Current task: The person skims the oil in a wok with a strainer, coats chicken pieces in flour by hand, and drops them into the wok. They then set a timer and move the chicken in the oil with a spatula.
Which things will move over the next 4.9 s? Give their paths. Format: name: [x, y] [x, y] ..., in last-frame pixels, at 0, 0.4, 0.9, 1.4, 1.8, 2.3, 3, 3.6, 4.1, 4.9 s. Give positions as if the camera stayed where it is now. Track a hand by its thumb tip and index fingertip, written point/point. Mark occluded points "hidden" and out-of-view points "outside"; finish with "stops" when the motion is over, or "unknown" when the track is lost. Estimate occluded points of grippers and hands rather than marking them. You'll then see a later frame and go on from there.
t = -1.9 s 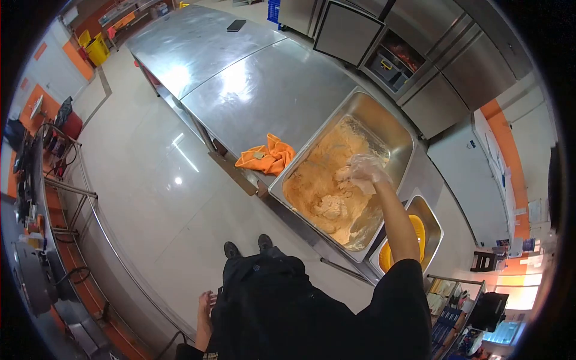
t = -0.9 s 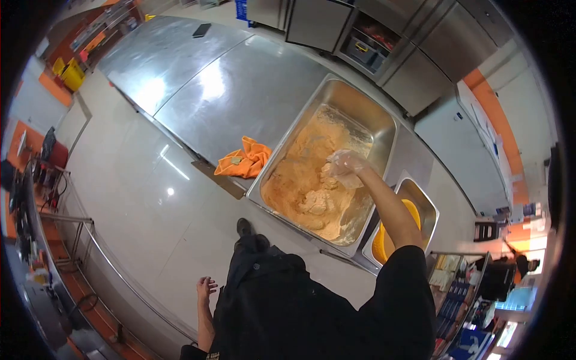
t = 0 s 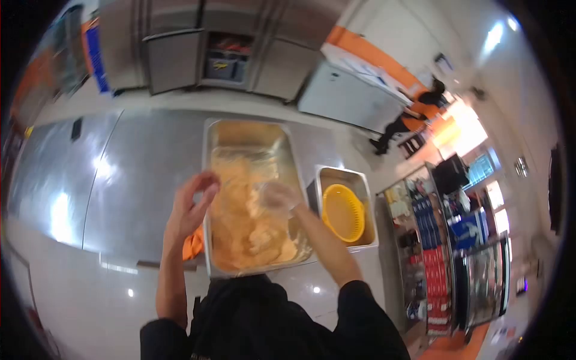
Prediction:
flour-coated chicken piece: [259, 202] [260, 211] [259, 210] [259, 212] [243, 201] [245, 205] [245, 205] [245, 205] [245, 205] hidden
left hand: [215, 186]/[215, 180] [216, 211]/[216, 206] [198, 214]/[198, 208] [197, 219]/[197, 214] [195, 223]/[195, 218] [195, 223]/[196, 218] [191, 225]/[192, 219] [177, 242]/[179, 238] [175, 246]/[178, 243] [176, 251]/[178, 248]
right hand: [264, 191]/[264, 191] [274, 212]/[280, 211] [271, 198]/[272, 199] [268, 199]/[272, 199] [245, 203]/[246, 200] [275, 202]/[272, 202] [243, 217]/[242, 219] [247, 202]/[252, 201] [236, 253]/[240, 251] [233, 212]/[233, 209]

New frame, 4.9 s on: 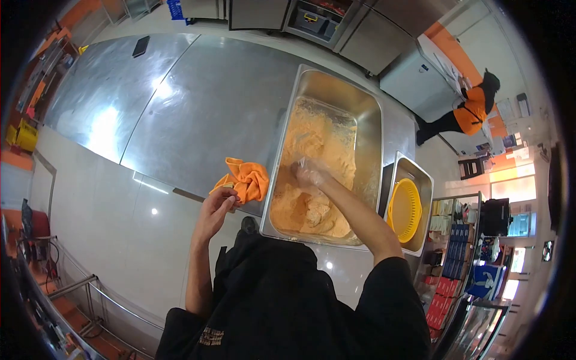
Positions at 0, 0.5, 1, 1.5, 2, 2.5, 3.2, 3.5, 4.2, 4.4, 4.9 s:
flour-coated chicken piece: hidden hidden [321, 177] [335, 160] [347, 136] [352, 146] [359, 164] [362, 174] hidden hidden hidden
left hand: [233, 195]/[236, 193] [223, 201]/[226, 198] [227, 200]/[230, 197] [239, 177]/[242, 173] [417, 140]/[420, 132] [423, 168]/[431, 150] [433, 175]/[431, 155] [310, 230]/[313, 204] outside/[291, 358] outside outside
right hand: [302, 169]/[303, 165] [313, 177]/[313, 174] [329, 164]/[331, 164] [350, 157]/[349, 152] [377, 148]/[380, 143] [375, 166]/[384, 162] [384, 150]/[384, 138] [396, 173]/[386, 161] unknown

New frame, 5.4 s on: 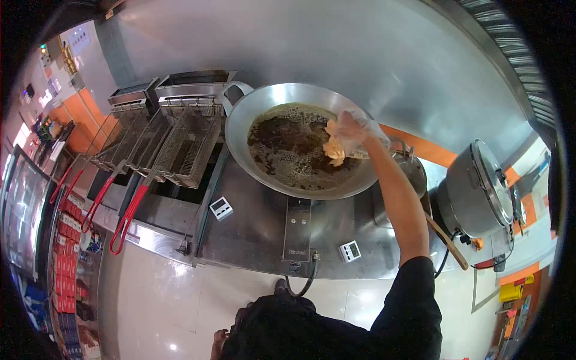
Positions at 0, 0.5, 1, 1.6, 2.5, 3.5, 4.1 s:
flour-coated chicken piece: [335, 144] [321, 162] [321, 162] hidden hidden hidden hidden
left hand: [225, 327]/[227, 327] [222, 330]/[224, 329] [207, 323]/[208, 325] outside outside outside unknown
right hand: [338, 127]/[341, 120] [339, 142]/[340, 123] outside unknown

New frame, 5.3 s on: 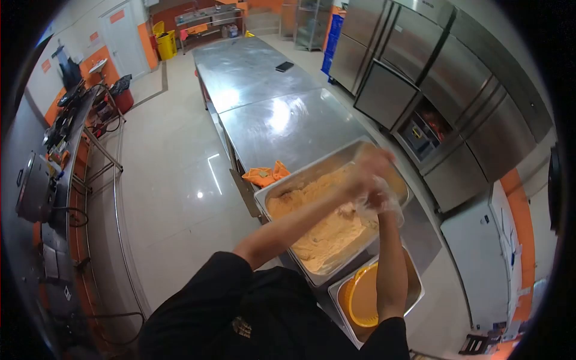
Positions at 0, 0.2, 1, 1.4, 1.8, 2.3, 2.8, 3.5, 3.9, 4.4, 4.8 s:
flour-coated chicken piece: [349, 207] [356, 195] [91, 242] hidden hidden hidden hidden hidden hidden hidden hidden
left hand: [381, 164]/[389, 157] [301, 139]/[317, 138] outside outside outside outside outside outside [161, 335]/[165, 335] [193, 308]/[197, 310] [193, 292]/[196, 293]
right hand: [367, 185]/[364, 177] [386, 172]/[372, 168] [73, 238]/[77, 215] unknown

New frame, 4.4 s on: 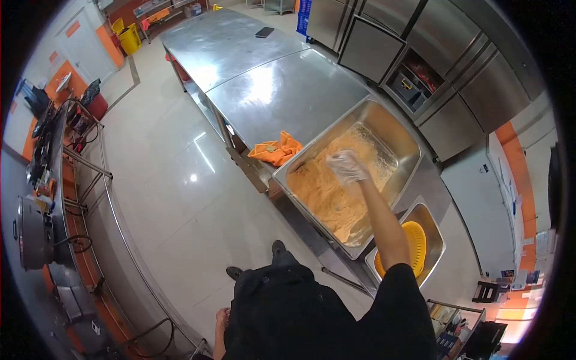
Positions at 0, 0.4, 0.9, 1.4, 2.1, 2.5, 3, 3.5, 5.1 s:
flour-coated chicken drumstick: hidden hidden [339, 173] [336, 164] [334, 193] [334, 189] [341, 164] [373, 173] [362, 172]
left hand: [224, 304]/[228, 304] [221, 288]/[224, 288] [230, 298]/[231, 297] [228, 293]/[231, 293] [232, 290]/[234, 290] [233, 291]/[236, 291] [217, 225]/[217, 225] [402, 119]/[395, 117] [427, 130]/[433, 123]
right hand: [328, 160]/[331, 162] [312, 180]/[312, 177] [337, 173]/[338, 169] [345, 158]/[345, 159] [334, 178]/[341, 180] [335, 177]/[343, 173] [350, 155]/[354, 153] [390, 146]/[386, 142] [383, 143]/[378, 136]

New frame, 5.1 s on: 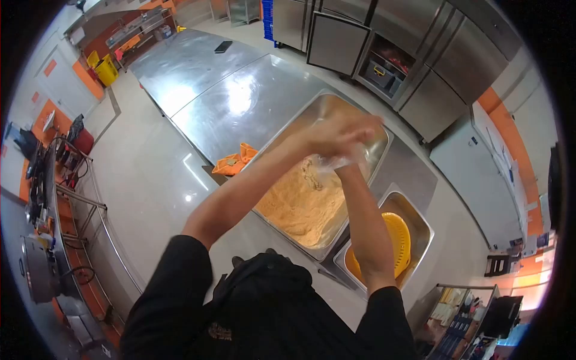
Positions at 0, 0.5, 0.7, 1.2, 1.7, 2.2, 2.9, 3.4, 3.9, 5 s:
flour-coated chicken drumstick: [313, 171] [320, 145] [272, 139] [58, 316] hidden hidden hidden outside stops
left hand: [354, 110]/[366, 101] [151, 254]/[155, 251] [190, 326]/[194, 325] outside outside outside outside outside outside outside
right hand: [330, 136]/[325, 130] [316, 121]/[320, 115] [255, 106]/[261, 99] unknown

